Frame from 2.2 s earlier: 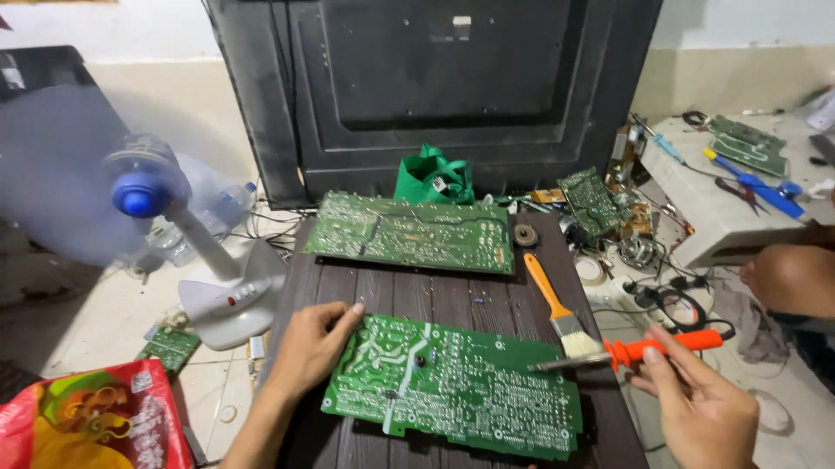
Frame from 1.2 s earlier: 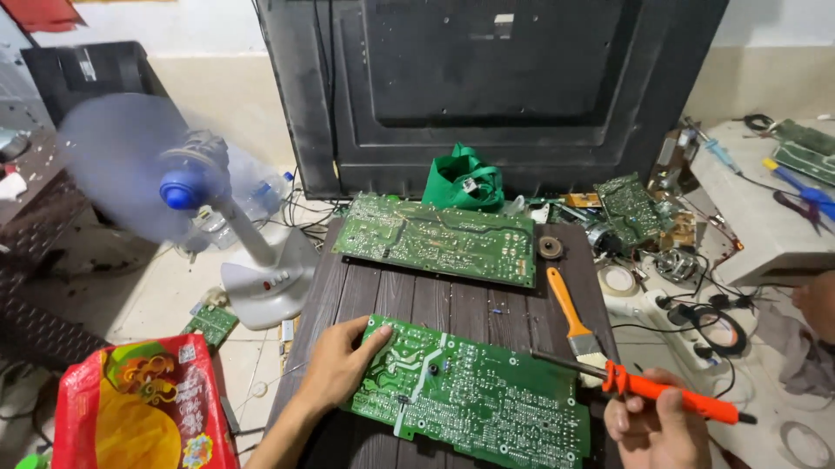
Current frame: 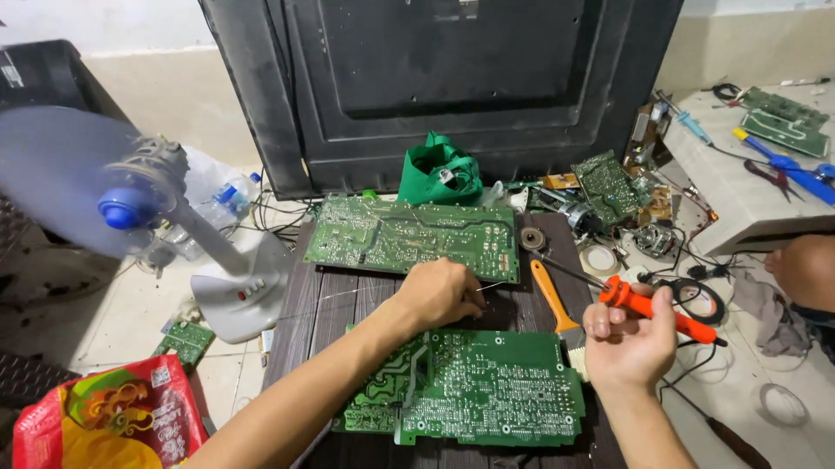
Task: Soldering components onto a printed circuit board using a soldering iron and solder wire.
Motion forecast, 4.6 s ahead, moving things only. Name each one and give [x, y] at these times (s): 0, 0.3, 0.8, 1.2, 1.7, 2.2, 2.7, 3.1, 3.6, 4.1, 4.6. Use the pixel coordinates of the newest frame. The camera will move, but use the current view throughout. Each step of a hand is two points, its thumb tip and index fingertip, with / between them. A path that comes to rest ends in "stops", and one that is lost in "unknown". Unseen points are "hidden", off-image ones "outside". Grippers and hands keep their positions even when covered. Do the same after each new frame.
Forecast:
orange soldering iron: [629, 300] [629, 302] [583, 340] [565, 374] [558, 381] [543, 386] [538, 388] [534, 391] stops
thin solder wire: [378, 285] [371, 286] hidden hidden hidden [319, 455] stops
small blue capacitor: hidden hidden hidden [426, 404] [431, 400] [425, 389] stops
left hand: [482, 311]/[479, 304] [478, 286]/[469, 287] [392, 411]/[380, 410] [428, 407]/[414, 411] [434, 401]/[423, 410] [427, 393]/[417, 403] [430, 394]/[418, 399] [431, 393]/[416, 397] [430, 392]/[416, 394] [426, 392]/[413, 397] [423, 391]/[411, 400]
right hand: [664, 289]/[633, 294] [662, 293]/[632, 297] [587, 336]/[579, 334] [568, 373]/[566, 371] [561, 378]/[554, 377] [551, 387]/[543, 380] [546, 394]/[538, 381] [542, 399]/[537, 388] [539, 403]/[539, 389] [537, 399]/[538, 389] [535, 395]/[538, 386]

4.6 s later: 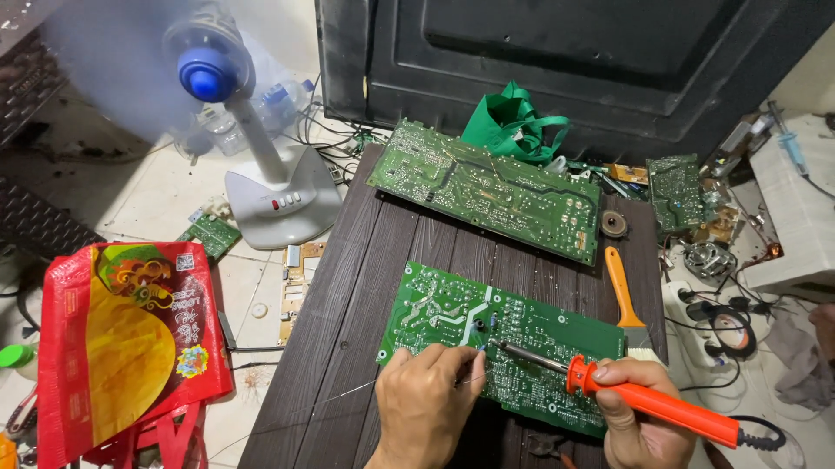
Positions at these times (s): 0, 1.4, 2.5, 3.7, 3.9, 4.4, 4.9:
orange soldering iron: [600, 382] [601, 384] [605, 383] [605, 383] [605, 383] [610, 384] [621, 385]
right hand: [607, 387]/[607, 377] [609, 394]/[609, 380] [618, 392]/[617, 382] [618, 394]/[617, 384] [617, 391]/[618, 381] [622, 393]/[621, 381] [634, 393]/[635, 380]

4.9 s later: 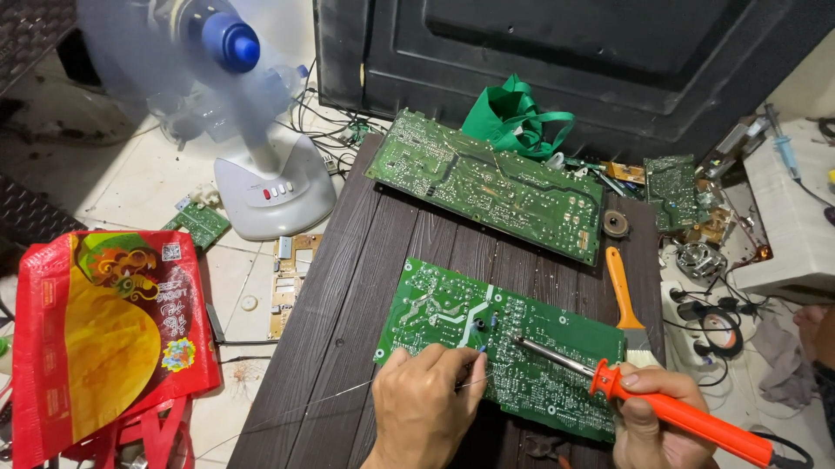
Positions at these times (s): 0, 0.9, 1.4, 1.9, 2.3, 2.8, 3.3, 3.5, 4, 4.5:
orange soldering iron: [624, 388] [615, 391] [598, 384] [587, 348] [596, 348] [600, 351] [602, 352] [603, 352] [602, 352] [595, 364]
right hand: [638, 398]/[638, 383] [629, 403]/[625, 386] [605, 381]/[604, 377] [587, 332]/[583, 337] [602, 332]/[601, 338] [606, 336]/[605, 343] [612, 338]/[608, 345] [612, 339]/[610, 343] [611, 340]/[611, 343] [598, 358]/[601, 356]

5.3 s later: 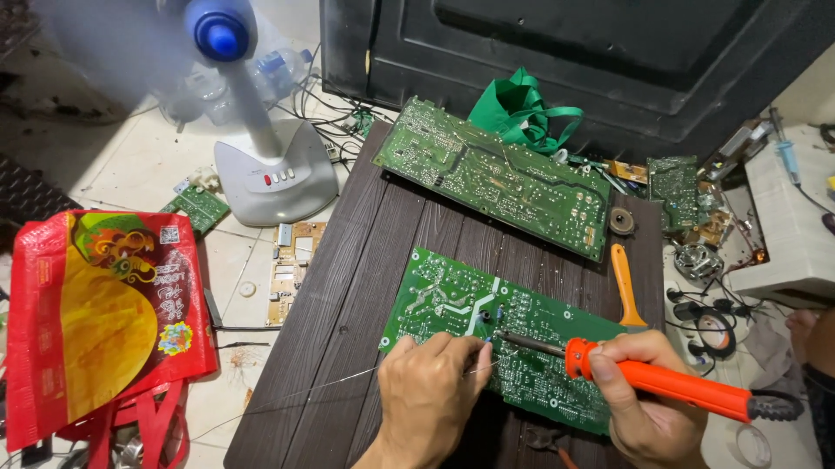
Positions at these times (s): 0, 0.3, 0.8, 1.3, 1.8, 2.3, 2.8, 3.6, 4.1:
orange soldering iron: [600, 363] [602, 365] [611, 362] [609, 360] [610, 360] [609, 359] [610, 359] [627, 354] [631, 355]
left hand: [491, 343]/[474, 348] [493, 340]/[478, 344] [501, 342]/[488, 336] [504, 337]/[490, 331] [502, 338]/[489, 331] [500, 337]/[488, 330] [502, 336]/[488, 332] [504, 340]/[490, 333] [496, 339]/[489, 321]
right hand: [601, 358]/[603, 359] [600, 358]/[599, 361] [614, 357]/[612, 355] [612, 356]/[612, 355] [614, 355]/[615, 354] [612, 354]/[614, 355] [614, 353]/[615, 354] [636, 347]/[631, 351] [638, 347]/[633, 351]

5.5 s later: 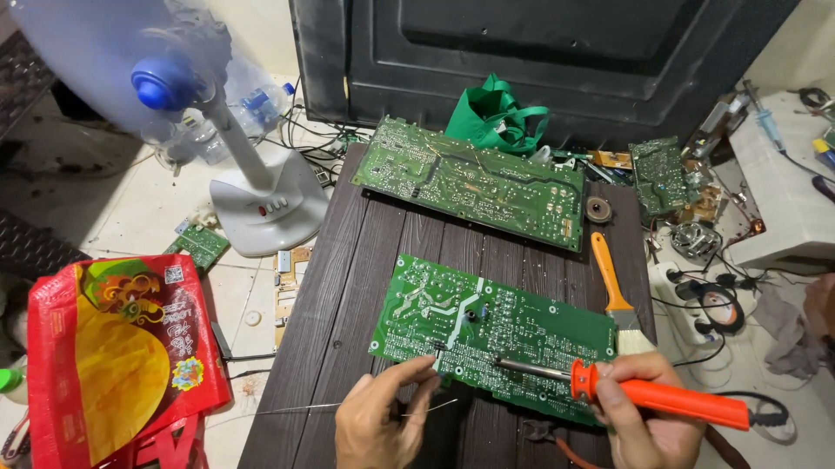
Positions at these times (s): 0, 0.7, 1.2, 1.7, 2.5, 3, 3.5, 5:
orange soldering iron: [604, 386] [583, 390] [625, 377] [593, 355] [556, 369] [552, 362] [556, 360] [427, 307]
green circuit board with white stripe: [492, 339] [492, 339] [492, 339] [492, 339] [492, 339] [483, 356] [489, 354] [484, 364]
thin solder wire: [326, 406] [330, 400] [289, 385] [304, 399] [345, 380] [349, 388] [296, 402] [294, 404]
small blue capacitor: [436, 365] [445, 366] [405, 341] [415, 391] [367, 346] stops
left hand: [439, 381]/[431, 359] [445, 373]/[437, 360] [396, 347]/[386, 324] [414, 394]/[410, 381] [360, 361]/[352, 342] [369, 363]/[369, 347] [402, 369]/[390, 353] [400, 371]/[396, 360]
right hand: [605, 380]/[607, 375] [593, 388]/[592, 384] [643, 383]/[636, 371] [612, 350]/[600, 350] [563, 364]/[560, 365] [554, 350]/[556, 355] [558, 348]/[560, 353] [402, 341]/[421, 336]

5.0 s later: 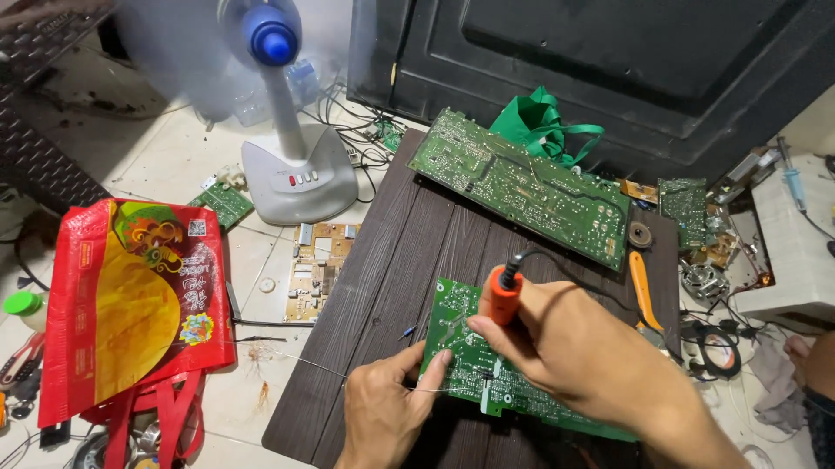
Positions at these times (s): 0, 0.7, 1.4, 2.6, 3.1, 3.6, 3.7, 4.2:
orange soldering iron: [500, 300] [468, 310] [517, 302] [599, 382] [599, 386] [599, 394] [595, 398] [631, 380]
left hand: [447, 358]/[439, 347] [438, 359]/[429, 346] [435, 356]/[427, 343] [443, 357]/[440, 349] [442, 359]/[439, 353] [444, 364]/[440, 354] [443, 364]/[438, 352] [443, 364]/[438, 376]
right hand: [472, 328]/[487, 326] [464, 336]/[480, 324] [503, 335]/[524, 316] [601, 380]/[594, 381] [606, 386]/[601, 387] [599, 394]/[597, 394] [596, 401]/[595, 401] [638, 381]/[635, 381]

